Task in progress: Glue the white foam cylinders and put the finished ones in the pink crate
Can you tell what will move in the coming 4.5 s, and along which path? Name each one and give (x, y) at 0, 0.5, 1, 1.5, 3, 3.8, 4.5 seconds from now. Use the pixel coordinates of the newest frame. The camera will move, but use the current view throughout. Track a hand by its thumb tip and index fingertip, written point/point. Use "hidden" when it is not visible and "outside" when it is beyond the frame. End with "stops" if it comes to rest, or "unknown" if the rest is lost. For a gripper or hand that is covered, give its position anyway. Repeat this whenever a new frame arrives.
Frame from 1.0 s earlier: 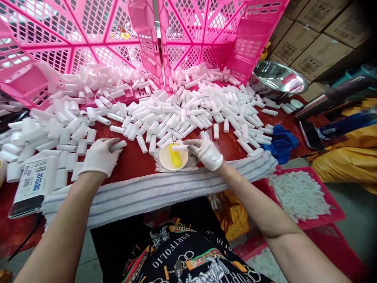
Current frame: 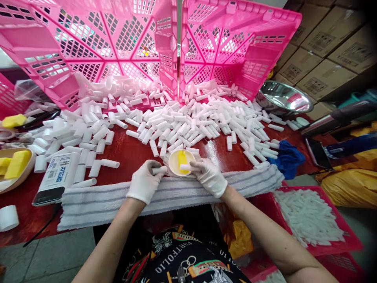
white foam cylinder: (160, 170) (157, 170) (174, 171) (188, 190) hidden hidden hidden
white foam cylinder: (187, 167) (187, 169) (193, 170) (198, 192) hidden hidden hidden
white foam cylinder: hidden hidden hidden hidden (144, 157) (166, 157) (166, 157)
left hand: (166, 170)/(160, 166) (162, 172)/(159, 168) (174, 170)/(172, 165) (186, 177)/(191, 189) (149, 158)/(143, 156) (168, 159)/(166, 153) (169, 159)/(166, 153)
right hand: (190, 170)/(189, 163) (190, 172)/(190, 164) (201, 166)/(198, 165) (203, 180)/(204, 186) unknown

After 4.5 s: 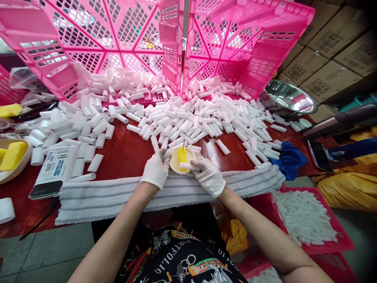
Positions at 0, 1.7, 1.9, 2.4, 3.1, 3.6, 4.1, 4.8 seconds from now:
white foam cylinder: (223, 147) (223, 147) (208, 149) (187, 153) (186, 159) (185, 166) (186, 170) (200, 191)
white foam cylinder: hidden hidden hidden (146, 148) (158, 158) (157, 165) (160, 168) (188, 190)
left hand: (171, 156)/(167, 150) (150, 139)/(149, 133) (152, 132)/(147, 127) (149, 151)/(146, 142) (164, 162)/(159, 147) (166, 167)/(161, 159) (168, 170)/(162, 163) (188, 177)/(191, 189)

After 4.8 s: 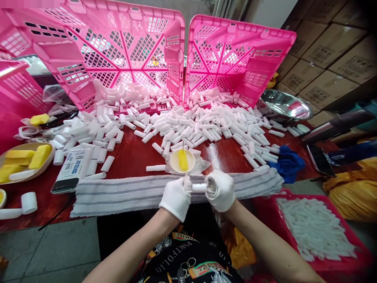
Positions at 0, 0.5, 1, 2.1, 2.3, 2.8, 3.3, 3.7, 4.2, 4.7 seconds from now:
white foam cylinder: (156, 168) (156, 168) (156, 168) (168, 157) (168, 157) (168, 157) (164, 157) (181, 172) (192, 181) hidden
white foam cylinder: hidden hidden (207, 161) (189, 159) (188, 162) (189, 165) (194, 166) (197, 169) (202, 181) hidden
white foam cylinder: (158, 148) (158, 148) (160, 151) (119, 162) stops
left hand: (188, 175)/(191, 187) (158, 152)/(162, 148) (162, 154)/(162, 145) (170, 157)/(167, 154) (170, 157)/(167, 154) (170, 158)/(167, 154) (169, 157)/(165, 153) (188, 171)/(189, 170) (189, 167)/(192, 180) (188, 172)/(170, 148)
right hand: (207, 177)/(207, 185) (247, 167)/(253, 172) (213, 158)/(211, 155) (192, 160)/(191, 154) (191, 164)/(191, 161) (192, 167)/(191, 161) (197, 169)/(200, 164) (202, 159)/(202, 165) (210, 168)/(208, 177) (210, 171)/(212, 165)

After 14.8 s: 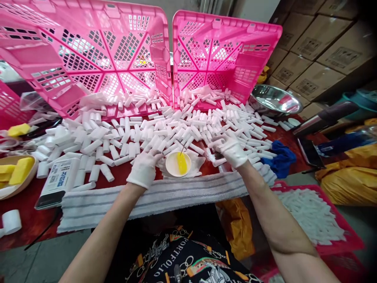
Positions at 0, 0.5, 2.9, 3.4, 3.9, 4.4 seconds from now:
white foam cylinder: hidden (219, 159) (200, 161) (187, 137) (188, 143) (188, 159)
left hand: (155, 161)/(164, 157) (150, 164)/(156, 161) (182, 179)/(171, 153) (183, 179)/(170, 153) (182, 180)/(171, 153) (147, 169)/(154, 161)

